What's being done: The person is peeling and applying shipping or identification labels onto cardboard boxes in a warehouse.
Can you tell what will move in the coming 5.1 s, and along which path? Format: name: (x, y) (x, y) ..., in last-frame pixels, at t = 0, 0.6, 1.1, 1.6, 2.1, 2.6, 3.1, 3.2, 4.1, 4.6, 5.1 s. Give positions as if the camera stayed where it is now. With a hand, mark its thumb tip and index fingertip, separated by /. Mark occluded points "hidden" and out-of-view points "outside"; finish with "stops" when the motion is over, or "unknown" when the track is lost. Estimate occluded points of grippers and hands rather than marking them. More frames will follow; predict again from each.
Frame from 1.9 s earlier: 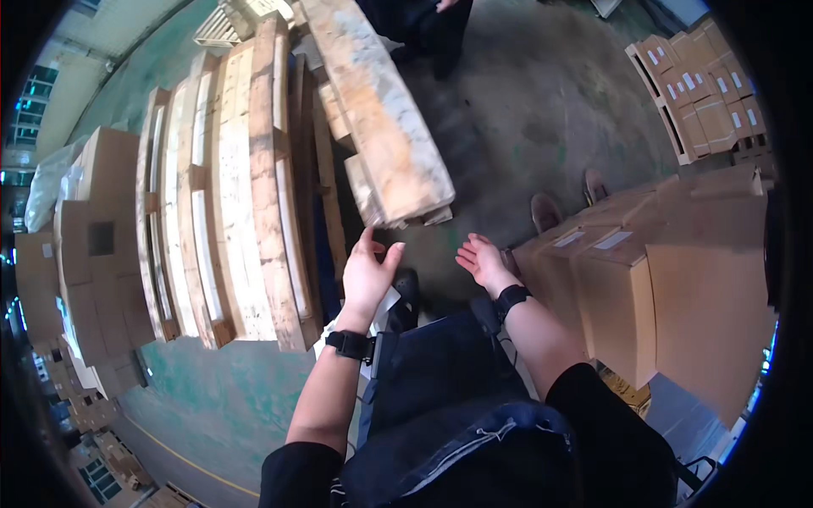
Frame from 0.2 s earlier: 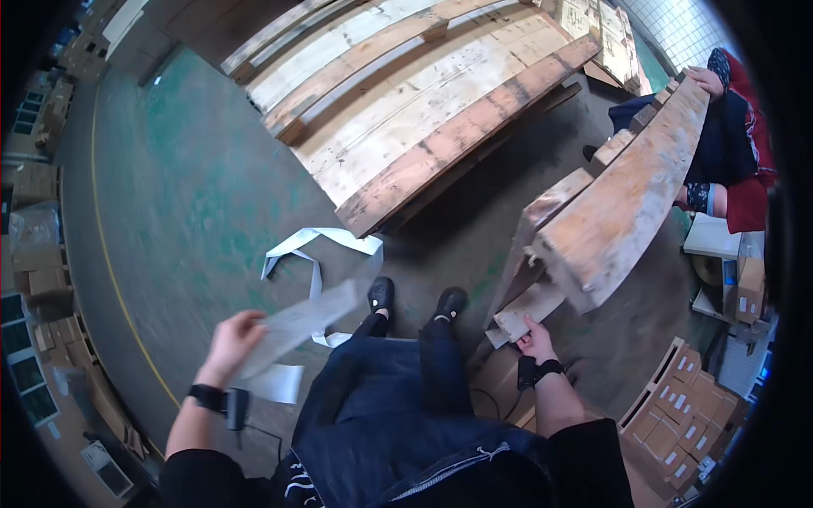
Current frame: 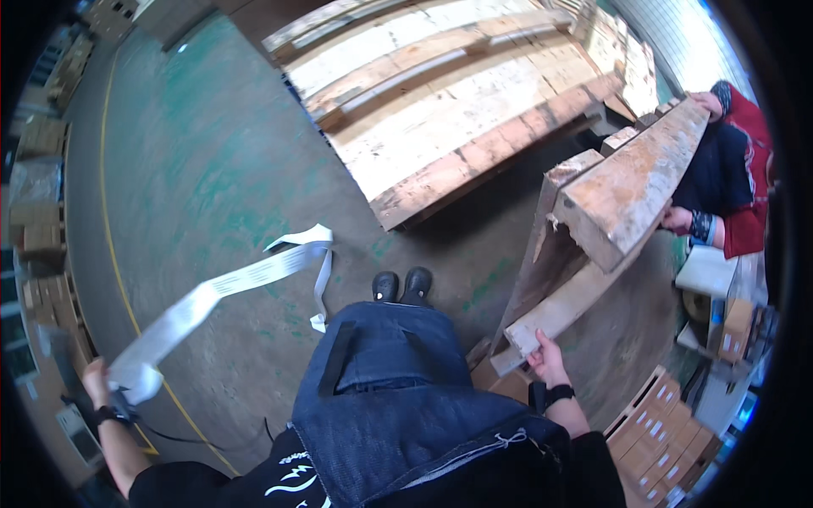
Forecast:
weathered wooden pallet: (591, 248) (595, 158) (485, 97) stops
long white label backing strip: (203, 298) (217, 280) (202, 238) (180, 229) hidden hidden hidden hidden (639, 401) (664, 410) (705, 431)
left hand: (101, 358)/(102, 360) (141, 332)/(142, 338) (120, 269)/(119, 271) (155, 219)/(163, 211) (168, 234)/(177, 229) (276, 252)/(284, 249) (432, 201)/(434, 200) (457, 189)/(457, 188) (681, 226)/(678, 228) (697, 355)/(694, 361) (703, 423)/(700, 425)
right hand: (540, 330)/(536, 331) (568, 213)/(568, 224) (416, 88)/(416, 99) (417, 372)/(421, 366) (342, 484)/(341, 480) (423, 495)/(422, 491) (495, 483)/(494, 478) (511, 473)/(510, 468) (646, 359)/(640, 360) (647, 439)/(638, 446) (705, 415)/(697, 422)

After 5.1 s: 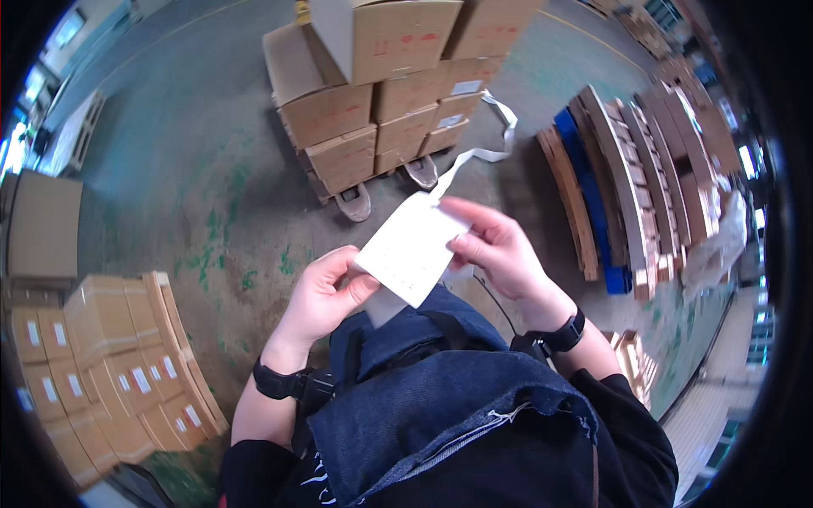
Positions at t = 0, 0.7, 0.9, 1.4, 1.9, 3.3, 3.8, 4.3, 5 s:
long white label backing strip: (445, 184) (487, 209) (500, 176) (468, 173) (521, 133) (425, 131) (425, 130) (519, 178) (572, 215)
white printed label: (413, 248) (530, 168) (587, 121) (625, 107) (485, 70) (399, 77) (393, 77) (401, 61) (401, 61)
left hand: (378, 280)/(379, 263) (474, 211)/(467, 199) (435, 172)/(429, 166) (389, 122)/(386, 121) (506, 75)/(484, 77) (375, 77)/(370, 83) (371, 91)/(360, 95) (542, 203)/(550, 197) (564, 198)/(565, 181)
right hand: (453, 242)/(442, 211) (543, 160)/(540, 165) (608, 124)/(605, 125) (637, 98)/(632, 96) (502, 77)/(499, 72) (424, 72)/(425, 77) (402, 79)/(399, 83) (436, 53)/(425, 50) (479, 43)/(462, 39)

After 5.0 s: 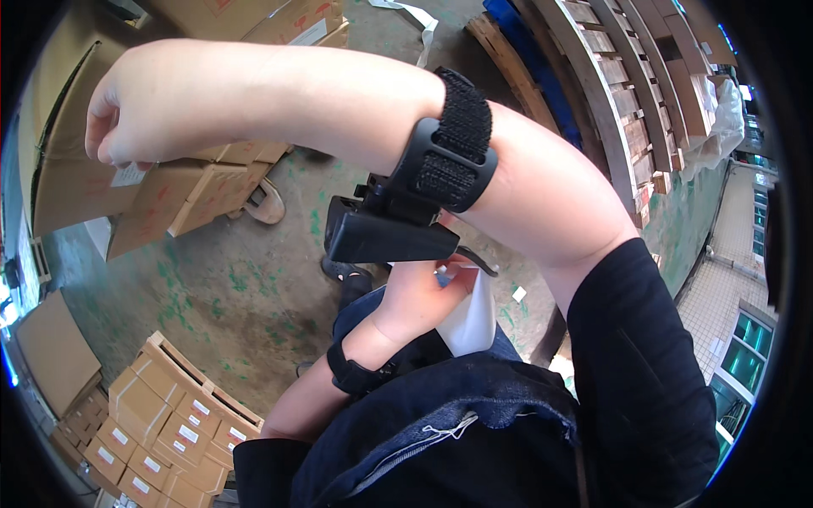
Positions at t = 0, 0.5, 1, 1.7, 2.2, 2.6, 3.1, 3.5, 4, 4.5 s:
long white label backing strip: (470, 317) (508, 316) (444, 38) (226, 459) (190, 297) (270, 240) (278, 226) (268, 208) (294, 215) (278, 202)
white printed label: hidden hidden hidden hidden (180, 255) (253, 222) (262, 184) (271, 184) (289, 198) (256, 160)
left hand: (465, 268)/(467, 232) (487, 256)/(486, 238) (425, 233)/(433, 205) unknown
right hand: (117, 158)/(107, 156) (143, 266)/(128, 271) (164, 217)/(147, 212) (282, 283)/(251, 260) (208, 221)/(176, 218) (290, 204)/(264, 184) (277, 198)/(266, 179) (291, 193)/(275, 172) (294, 194)/(290, 190) (284, 175)/(271, 168)

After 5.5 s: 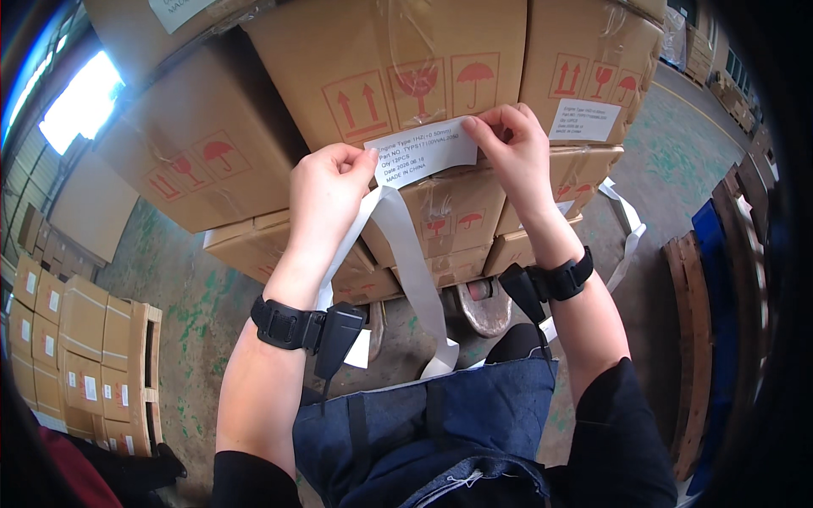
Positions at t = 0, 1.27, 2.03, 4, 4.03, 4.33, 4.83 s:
long white label backing strip: (409, 260) (252, 338) (265, 347) (215, 359) (219, 357) (261, 368) (277, 361)
white printed label: hidden hidden (303, 343) (219, 211) stops
white printed label: hidden hidden hidden hidden hidden (276, 387) (277, 365)
left hand: (375, 153)/(367, 167) (140, 270)/(159, 243) (225, 318)/(252, 317) (168, 335)/(151, 305) (172, 333)/(156, 303) (216, 338)/(206, 322) (226, 338)/(212, 332)
right hand: (469, 123)/(478, 125) (330, 341)/(307, 301) (329, 322)/(330, 310) (256, 360)/(250, 334) (260, 362)/(251, 332) (297, 368)/(276, 350) (313, 356)/(298, 338)

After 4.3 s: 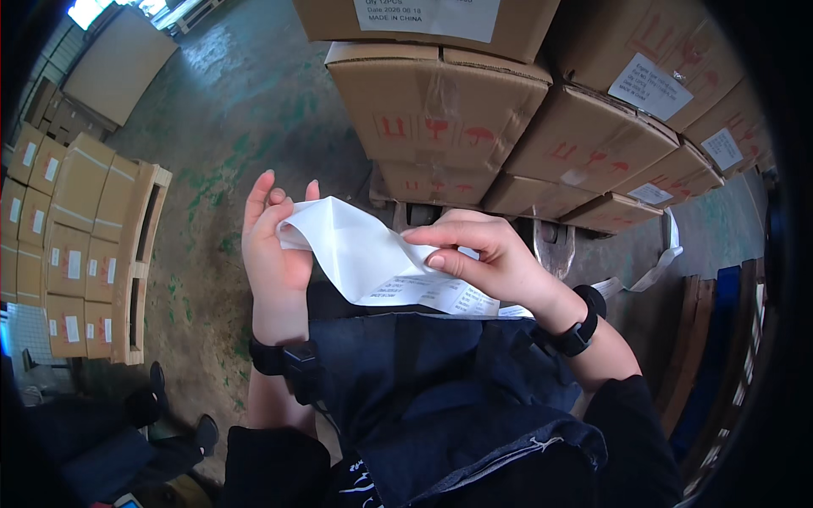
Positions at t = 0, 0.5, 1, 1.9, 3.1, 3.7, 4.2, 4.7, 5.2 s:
long white label backing strip: (362, 254) (383, 248) (353, 245) (433, 250) (325, 274) (360, 224) (513, 289) (494, 241) (513, 288)
white printed label: (400, 287) (406, 253) (531, 226) (438, 160) (432, 149) stops
white printed label: hidden hidden hidden hidden (435, 308) (452, 267) (562, 290) (588, 252) (566, 196)
left hand: (285, 199)/(272, 174) (300, 202)/(278, 190) (226, 239)/(222, 221) (406, 144)/(399, 159) (141, 187)/(146, 198) (140, 158)/(148, 156) (534, 250)/(536, 233) (458, 189)/(460, 204) (540, 188)/(525, 197)
right hand: (434, 263)/(412, 231) (440, 250)/(431, 221) (589, 215)/(590, 201) (470, 154)/(476, 161) (439, 283)/(430, 287) (474, 238)/(460, 215) (553, 263)/(546, 250) (599, 250)/(601, 245) (571, 201)/(567, 163)

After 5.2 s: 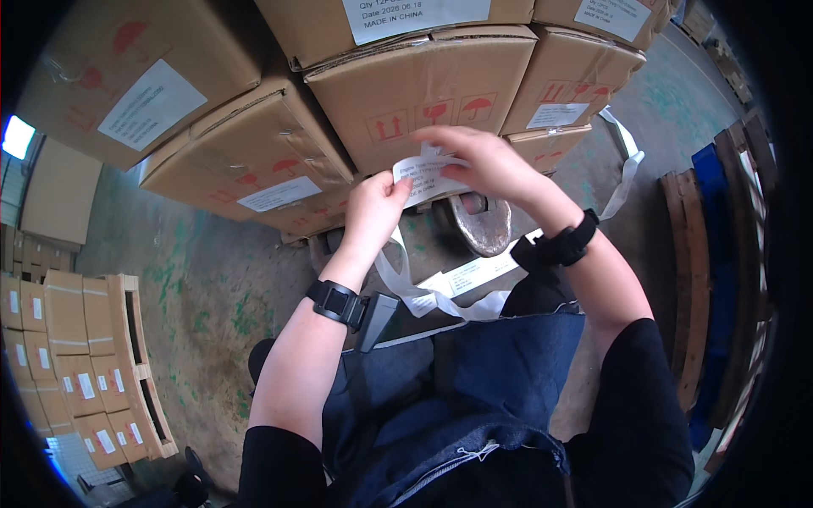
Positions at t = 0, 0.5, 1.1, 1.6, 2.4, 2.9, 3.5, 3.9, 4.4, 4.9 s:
long white label backing strip: (419, 292) (424, 266) (382, 271) (311, 286) (429, 294) (442, 286) (415, 281) (299, 293) (340, 309) (315, 296)
white printed label: (429, 175) (439, 146) stops
white printed label: hidden hidden hidden (366, 292) (446, 240) (444, 200) (445, 193) (436, 192) stops
white printed label: hidden hidden hidden hidden hidden hidden hidden hidden (325, 299) (344, 282)
left hand: (409, 176)/(402, 191) (404, 142)/(399, 170) (313, 226)/(308, 193) (218, 223)/(226, 212) (438, 235)/(425, 232) (424, 200)/(420, 219) (379, 225)/(380, 218) (184, 223)/(202, 193) (325, 290)/(319, 255) (275, 269)/(292, 279)
right hand: (451, 174)/(424, 136) (465, 133)/(473, 137) (447, 184)/(431, 172) (376, 270)/(354, 251) (445, 231)/(423, 218) (461, 193)/(467, 193) (451, 202)/(445, 199) (365, 296)/(354, 295) (327, 276)/(316, 260) (368, 266)/(367, 259)

